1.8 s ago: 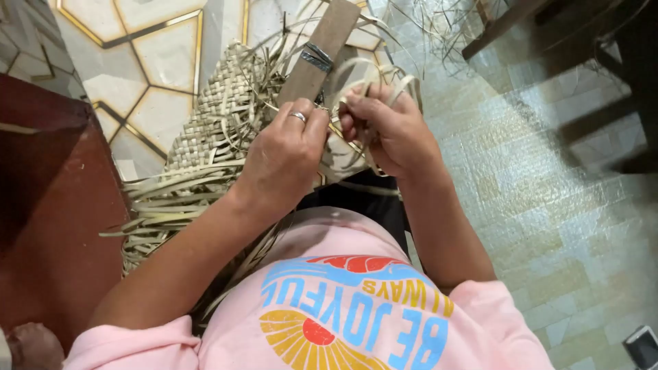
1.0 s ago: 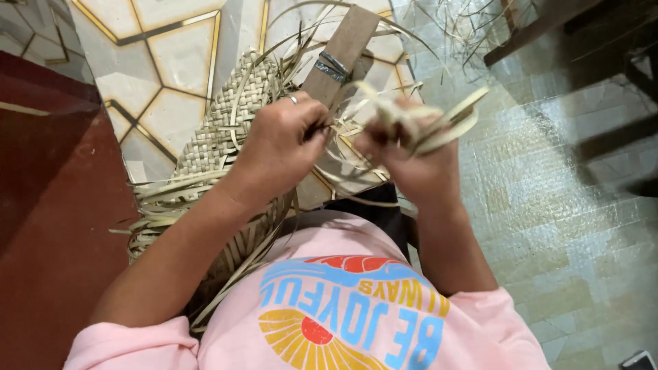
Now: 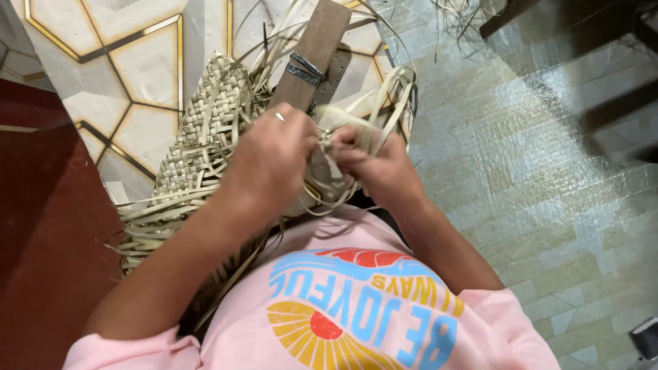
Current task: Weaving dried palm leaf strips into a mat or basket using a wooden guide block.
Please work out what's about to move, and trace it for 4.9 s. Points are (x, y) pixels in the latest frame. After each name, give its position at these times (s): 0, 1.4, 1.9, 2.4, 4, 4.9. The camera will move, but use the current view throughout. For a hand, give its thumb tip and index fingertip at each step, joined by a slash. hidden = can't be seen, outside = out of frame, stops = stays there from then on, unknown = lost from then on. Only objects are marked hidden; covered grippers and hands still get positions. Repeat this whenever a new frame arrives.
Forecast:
partly woven palm leaf mat: (204, 164) (204, 198) (204, 198) (204, 198) (206, 188) (226, 225)
bunch of dried palm leaf strips: (365, 118) hidden (288, 119) (307, 108) (295, 93) (292, 71)
right hand: (333, 154)/(332, 150) (408, 193)/(396, 195) (344, 187)/(340, 167) outside (310, 136)/(315, 139) (300, 28)/(296, 17)

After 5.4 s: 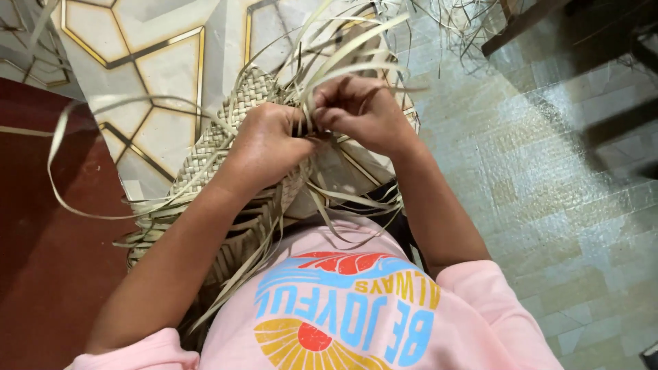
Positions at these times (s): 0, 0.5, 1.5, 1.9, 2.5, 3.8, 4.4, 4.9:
partly woven palm leaf mat: (247, 206) (213, 176) (209, 172) (204, 172) (192, 168) (227, 202) (233, 195) (241, 193)
bunch of dried palm leaf strips: (324, 77) (325, 84) (320, 81) (315, 77) (286, 52) (270, 73) (280, 68) (290, 82)
left hand: (315, 142)/(312, 153) (336, 136)/(299, 155) (327, 133)/(321, 140) (322, 133)/(318, 132) (307, 108)/(308, 106) (297, 106)/(302, 115) (314, 108)/(301, 111) (302, 71)/(299, 60)
right hand: (315, 117)/(313, 108) (301, 69)/(303, 72) (321, 105)/(306, 92) (306, 115)/(309, 112) (377, 101)/(369, 117) (311, 130)/(306, 122) (309, 128)/(316, 134) (304, 132)/(318, 139)

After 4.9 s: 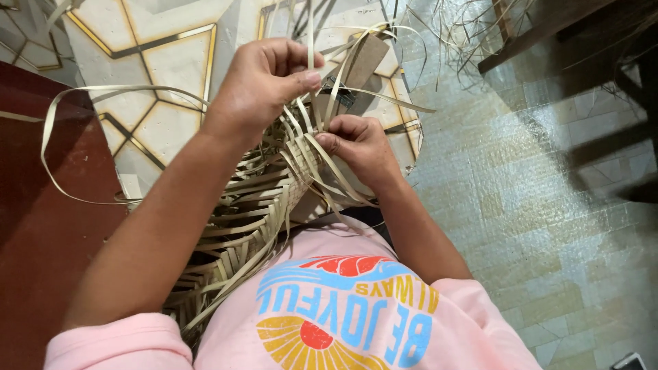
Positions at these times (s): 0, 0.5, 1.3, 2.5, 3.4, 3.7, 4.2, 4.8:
partly woven palm leaf mat: (255, 195) (244, 185) (256, 204) (261, 205) (258, 211) (255, 212) (237, 187) (221, 190)
bunch of dried palm leaf strips: (308, 87) (292, 88) (338, 66) (314, 80) (316, 84) (314, 85) (287, 98) (280, 104)
right hand: (317, 138)/(330, 145) (312, 138)/(328, 148) (317, 142)/(345, 150) (330, 137)/(323, 132) (329, 137)/(327, 132) (327, 131)/(328, 130) (316, 127)/(320, 123) (316, 128)/(318, 121)

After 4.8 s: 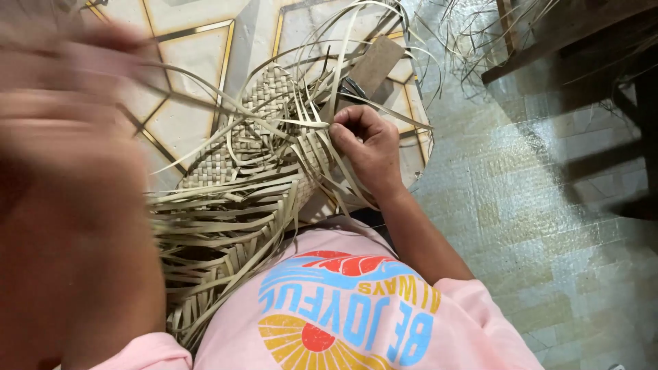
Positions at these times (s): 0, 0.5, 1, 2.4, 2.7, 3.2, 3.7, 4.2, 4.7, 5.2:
partly woven palm leaf mat: (236, 185) (257, 191) (267, 192) (269, 190) (270, 188) (227, 162) (228, 162) (232, 162) (235, 163) (226, 167)
bunch of dried palm leaf strips: (303, 103) (336, 86) (348, 74) (347, 74) (343, 72) (353, 76) (359, 67) (348, 74) (362, 69) (356, 68)
left hand: (111, 70)/(117, 70) (334, 124)/(309, 140) (338, 127)/(345, 129) (348, 123)/(325, 139) (341, 126)/(336, 134) (330, 130)/(330, 132) (345, 131)/(332, 131) (345, 122)/(343, 130) (339, 128)/(338, 129) (344, 127)/(327, 136)
right hand: (333, 128)/(336, 122) (345, 126)/(349, 120) (345, 129)/(349, 121) (350, 126)/(358, 117) (341, 143)/(360, 116) (350, 117)/(352, 117) (346, 95)/(349, 108) (346, 155)/(354, 160) (516, 93)/(616, 71) (417, 106)/(404, 107)

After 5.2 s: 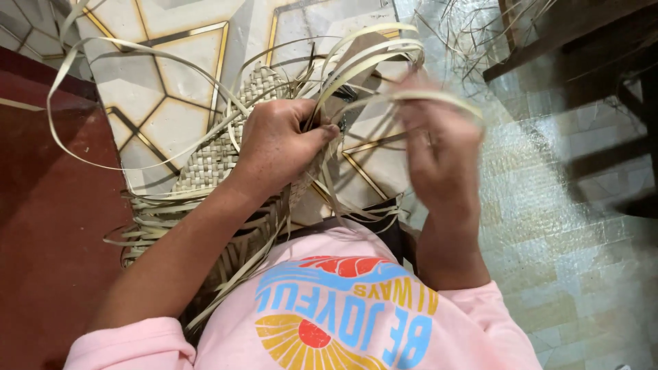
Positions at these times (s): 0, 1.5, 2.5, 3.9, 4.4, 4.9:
partly woven palm leaf mat: (216, 173) (228, 221) (240, 223) (242, 230) (198, 189) (197, 178)
bunch of dried palm leaf strips: (344, 72) (314, 100) (337, 103) (349, 124) (361, 98) (362, 111)
left hand: (335, 131)/(318, 141) (285, 144)/(293, 145) (300, 143)/(308, 147) (315, 146)/(314, 145) (315, 147)/(325, 136) (303, 137)/(317, 133)
right hand: (406, 111)/(394, 111) (329, 134)/(340, 118) (372, 154)/(391, 135) (323, 172)/(330, 164) (354, 126)/(359, 115) (326, 173)/(336, 163)

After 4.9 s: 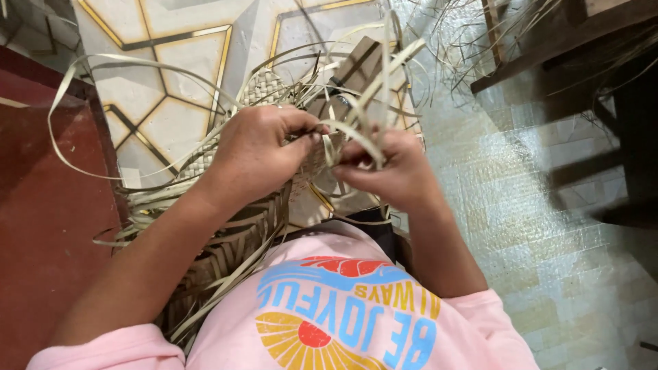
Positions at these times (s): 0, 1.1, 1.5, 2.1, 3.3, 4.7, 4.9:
partly woven palm leaf mat: (204, 175) (214, 177) (213, 177) (219, 173) (259, 206) (269, 198) (265, 198)
bunch of dried palm leaf strips: (365, 113) (387, 106) (378, 98) (378, 109) (382, 104) (376, 88) (374, 86)
left hand: (308, 137)/(322, 133) (328, 142)/(322, 141) (329, 139)/(319, 144) (333, 136)/(330, 138) (332, 116)/(352, 107) (359, 102)/(359, 106) (364, 97)/(361, 101)
right hand: (329, 172)/(339, 163) (359, 147)/(378, 133) (336, 126)/(346, 119) (356, 131)/(367, 127) (373, 163)/(353, 138) (348, 137)/(342, 126) (343, 134)/(338, 133)

